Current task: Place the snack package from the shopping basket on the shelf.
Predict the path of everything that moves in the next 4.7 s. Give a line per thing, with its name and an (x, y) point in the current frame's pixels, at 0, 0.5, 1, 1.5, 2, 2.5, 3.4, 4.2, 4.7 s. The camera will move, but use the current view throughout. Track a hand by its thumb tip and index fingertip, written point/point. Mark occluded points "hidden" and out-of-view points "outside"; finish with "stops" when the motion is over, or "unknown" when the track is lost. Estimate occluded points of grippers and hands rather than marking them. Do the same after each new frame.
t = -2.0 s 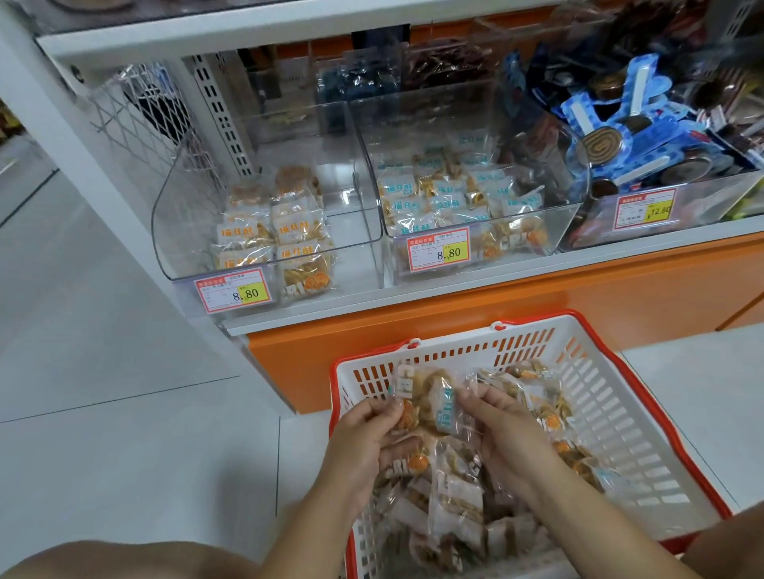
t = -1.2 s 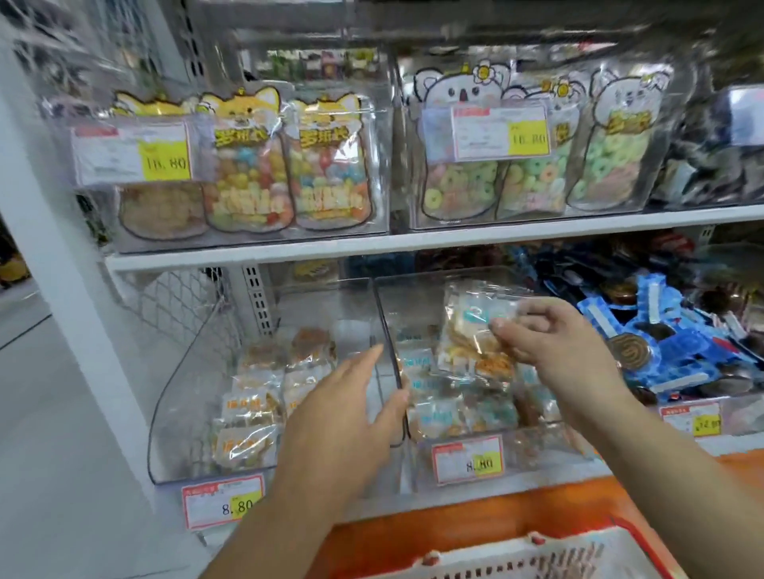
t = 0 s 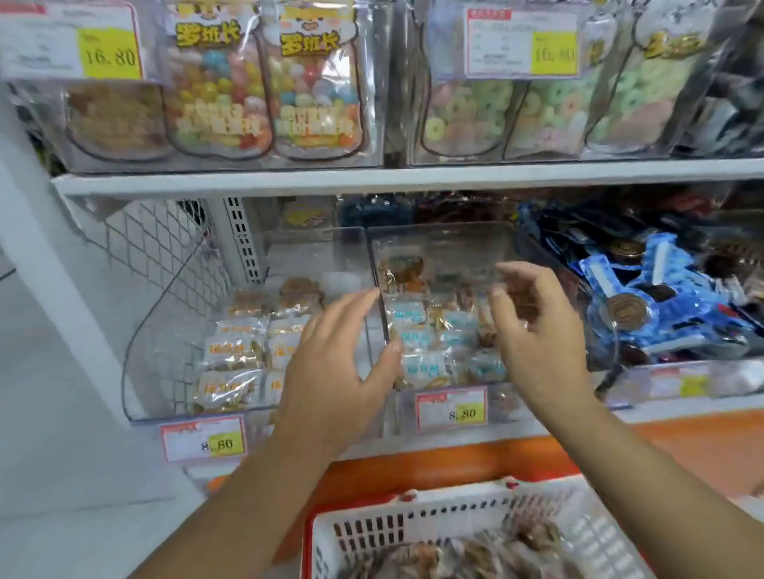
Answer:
clear snack packet with orange lettering: hidden hidden outside outside outside (519, 339) (353, 250) (342, 295) (349, 295)
left hand: (399, 329)/(382, 276) outside outside outside outside (429, 384)/(412, 332) (376, 407)/(352, 331) (239, 411)/(251, 397) (238, 407)/(253, 384)
right hand: (497, 287)/(499, 268) outside outside outside outside (512, 358)/(525, 357) (357, 261)/(362, 245) (339, 261)/(347, 267) (338, 294)/(334, 274)

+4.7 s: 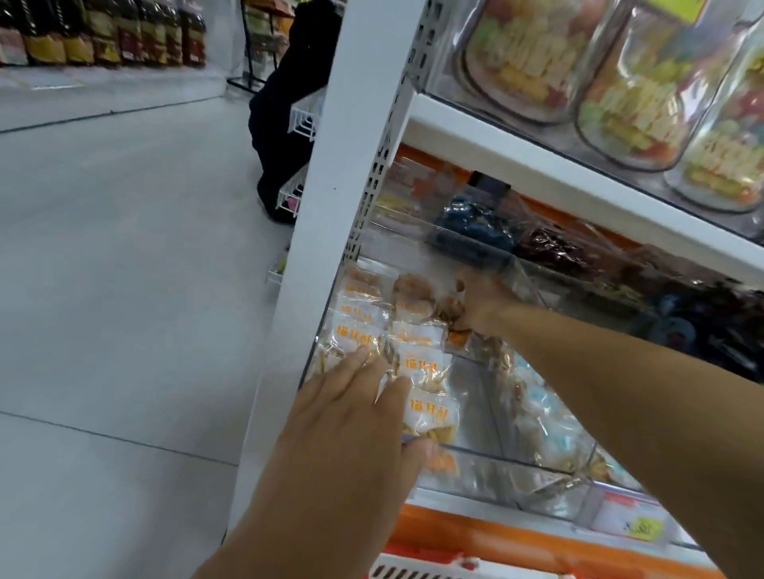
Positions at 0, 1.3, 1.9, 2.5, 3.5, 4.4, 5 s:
clear snack packet with orange lettering: hidden outside outside outside (468, 331) (464, 355) (464, 355)
left hand: (434, 433)/(414, 397) outside outside outside (458, 420)/(445, 340) (462, 429)/(450, 357) outside
right hand: (457, 310)/(457, 287) outside outside outside (483, 338)/(475, 318) (501, 327)/(477, 286) outside

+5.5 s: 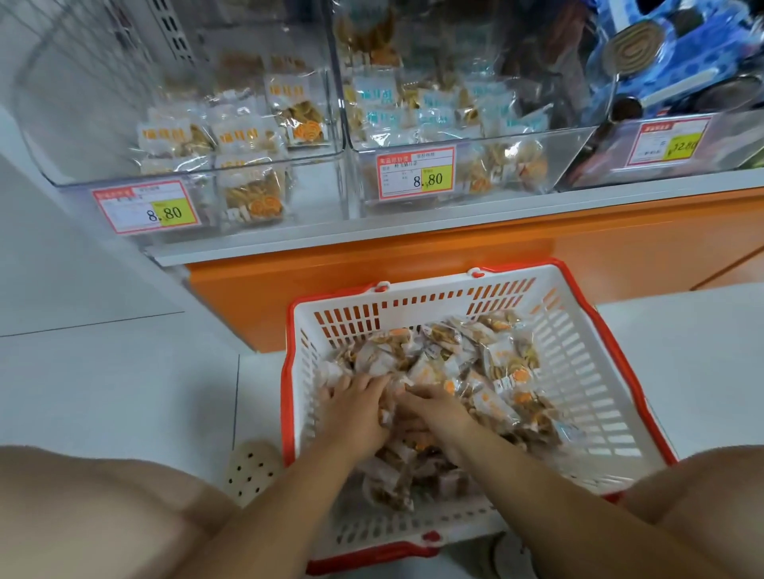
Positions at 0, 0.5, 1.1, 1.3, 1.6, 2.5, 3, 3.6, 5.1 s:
clear snack packet with orange lettering: hidden (384, 394) (400, 374) (417, 373) (422, 372) (256, 58) (283, 108) (293, 114) (298, 128)
left hand: (388, 414)/(392, 365) (377, 392)/(375, 373) (396, 382)/(388, 372) (409, 388)/(408, 372) (415, 389)/(414, 369) (136, 156)/(101, 87) (172, 204)/(141, 139) (185, 199)/(162, 155) (398, 393)/(395, 368)
right hand: (390, 390)/(398, 401) (407, 401)/(407, 401) (417, 395)/(411, 389) (442, 361)/(433, 356) (454, 355)/(443, 357) (268, 22)/(281, 22) (308, 78)/(300, 70) (312, 94)/(300, 81) (462, 382)/(461, 367)

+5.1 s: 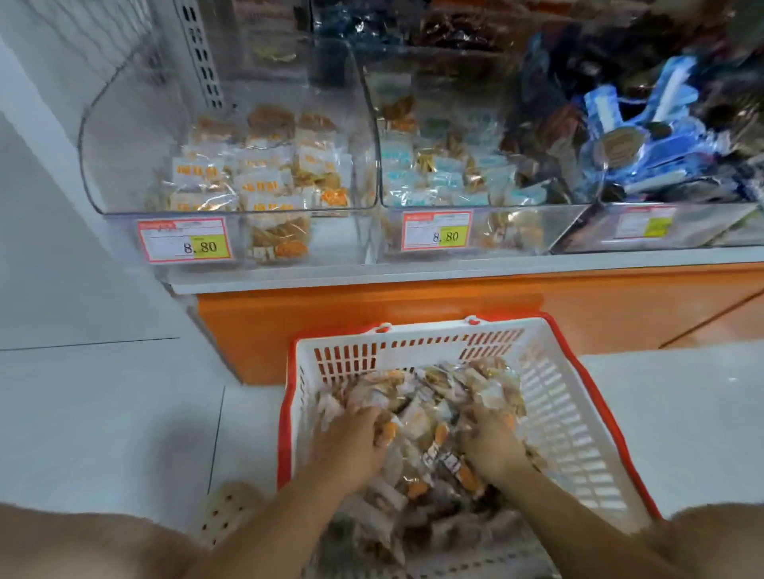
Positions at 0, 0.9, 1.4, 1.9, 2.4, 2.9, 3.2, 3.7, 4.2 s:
clear snack packet with orange lettering: hidden (408, 391) (423, 404) (386, 239) (326, 163) (325, 188) (318, 196) (326, 199) (328, 200)
left hand: (396, 437)/(393, 410) (410, 391)/(405, 378) (416, 420)/(412, 389) (319, 244)/(326, 186) (176, 228)/(135, 164) (177, 244)/(137, 174) (175, 239)/(135, 173) (168, 231)/(129, 168) (298, 302)/(297, 259)
right hand: (456, 428)/(454, 413) (437, 403)/(441, 399) (449, 396)/(437, 404) (409, 229)/(408, 195) (315, 135)/(329, 137) (327, 172)/(312, 151) (284, 207)/(285, 199) (330, 187)/(324, 172) (379, 275)/(363, 269)

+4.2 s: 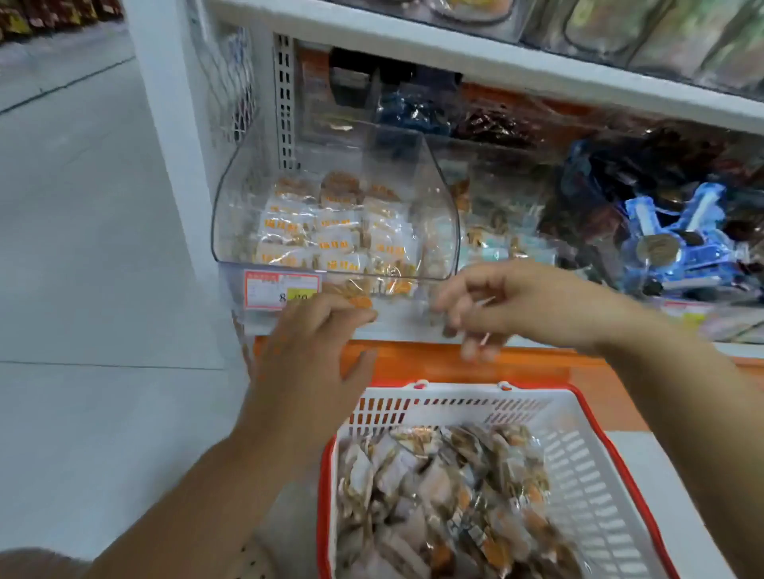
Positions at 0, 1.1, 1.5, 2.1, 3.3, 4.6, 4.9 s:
clear snack packet with orange lettering: hidden (450, 468) (471, 480) (487, 360) (396, 282) (399, 287) (399, 287)
left hand: (379, 360)/(382, 321) (447, 468)/(444, 456) (468, 496)/(462, 467) (473, 371)/(483, 317) (261, 287)/(224, 218) (434, 503)/(429, 467) (473, 460)/(450, 430)
right hand: (456, 344)/(441, 336) (456, 489)/(450, 471) (482, 472)/(476, 480) (486, 372)/(483, 345) (399, 254)/(393, 239) (483, 461)/(485, 432) (509, 429)/(497, 430)

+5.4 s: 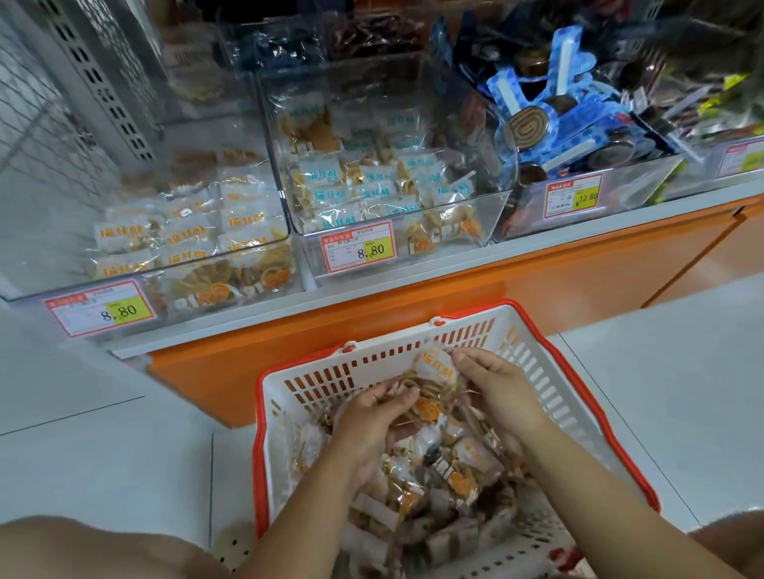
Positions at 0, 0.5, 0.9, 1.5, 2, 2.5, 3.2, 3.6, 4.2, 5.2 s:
clear snack packet with orange lettering: (430, 384) (376, 322) (110, 128) (117, 149) (122, 157) stops
clear snack packet with orange lettering: hidden hidden hidden hidden hidden hidden (386, 406) (404, 411) (392, 408) (137, 167)
left hand: (419, 396)/(413, 381) (358, 336)/(355, 316) outside outside (13, 261)/outside (379, 445)/(374, 410) (386, 432)/(360, 402) (385, 412)/(387, 403) (367, 408)/(372, 398) (9, 226)/outside
right hand: (453, 356)/(440, 354) (369, 335)/(371, 315) (107, 126)/(149, 117) (113, 147)/(142, 122) (119, 122)/(103, 76) (437, 415)/(430, 385) (408, 391)/(406, 382) (417, 390)/(401, 391) (410, 371)/(396, 400) (136, 178)/(153, 175)

